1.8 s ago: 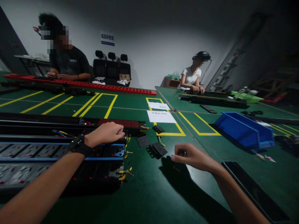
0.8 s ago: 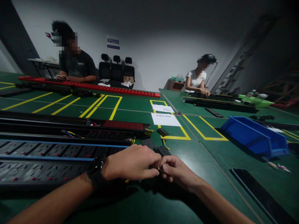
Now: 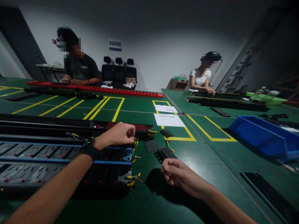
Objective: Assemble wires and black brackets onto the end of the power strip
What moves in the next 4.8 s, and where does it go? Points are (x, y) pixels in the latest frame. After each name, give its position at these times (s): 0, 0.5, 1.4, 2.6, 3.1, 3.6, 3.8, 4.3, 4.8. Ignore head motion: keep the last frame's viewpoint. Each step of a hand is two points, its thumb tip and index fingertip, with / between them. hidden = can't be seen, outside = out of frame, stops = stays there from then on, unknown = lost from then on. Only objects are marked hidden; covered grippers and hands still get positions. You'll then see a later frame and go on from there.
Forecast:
left hand: (132, 140)/(131, 139) (132, 137)/(133, 138) (132, 137)/(132, 139) (130, 139)/(132, 141) (134, 139)/(139, 140) (135, 138)/(135, 140) (135, 138)/(135, 140) (137, 138)/(136, 138) (138, 136)/(132, 138)
right hand: (163, 167)/(164, 172) (162, 168)/(164, 174) (161, 168)/(163, 175) (160, 171)/(162, 175) (160, 171)/(161, 176) (159, 170)/(161, 176) (159, 169)/(161, 176) (160, 171)/(162, 176) (161, 176)/(160, 181)

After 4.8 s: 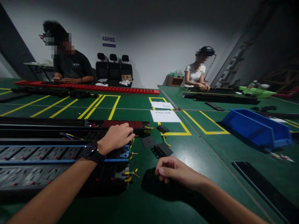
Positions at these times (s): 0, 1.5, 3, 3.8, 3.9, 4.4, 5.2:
black plastic bracket: (165, 149) (174, 153) (175, 145) (175, 151) (175, 150) (176, 151) (178, 152)
black plastic bracket: (156, 152) (156, 152) (156, 152) (156, 152) (156, 152) (160, 151) (154, 164)
right hand: (157, 171)/(157, 175) (171, 143)/(173, 152) (174, 141)/(174, 145) (178, 146)/(177, 142) (178, 147)/(177, 143) (163, 154)/(160, 148) (163, 171)/(153, 174)

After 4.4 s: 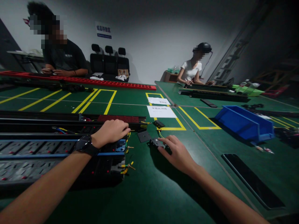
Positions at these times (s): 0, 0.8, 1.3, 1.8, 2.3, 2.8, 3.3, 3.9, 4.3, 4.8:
black plastic bracket: (156, 144) (149, 156) (138, 174) (137, 174) (136, 174) (135, 174) (132, 173) (130, 174) (130, 174) (131, 172)
left hand: (129, 129)/(125, 132) (130, 129)/(125, 132) (130, 129)/(125, 131) (130, 127)/(125, 130) (128, 160)/(123, 163) (128, 164)/(124, 165) (124, 162)/(122, 169) (126, 165)/(122, 172) (127, 164)/(122, 170) (127, 158)/(122, 168)
right hand: (159, 148)/(156, 142) (158, 163)/(148, 166) (149, 184)/(140, 184) (148, 182)/(140, 182) (146, 188)/(138, 182) (146, 187)/(138, 180) (145, 191)/(134, 177) (142, 192)/(131, 178) (142, 191)/(132, 178) (147, 182)/(139, 174)

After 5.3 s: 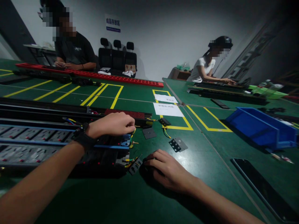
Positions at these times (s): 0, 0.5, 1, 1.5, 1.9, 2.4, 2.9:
left hand: (135, 129)/(130, 133) (140, 139)/(134, 140) (135, 144)/(130, 143) (131, 144)/(130, 143) (132, 146)/(132, 143) (132, 146)/(132, 143) (132, 146)/(129, 142)

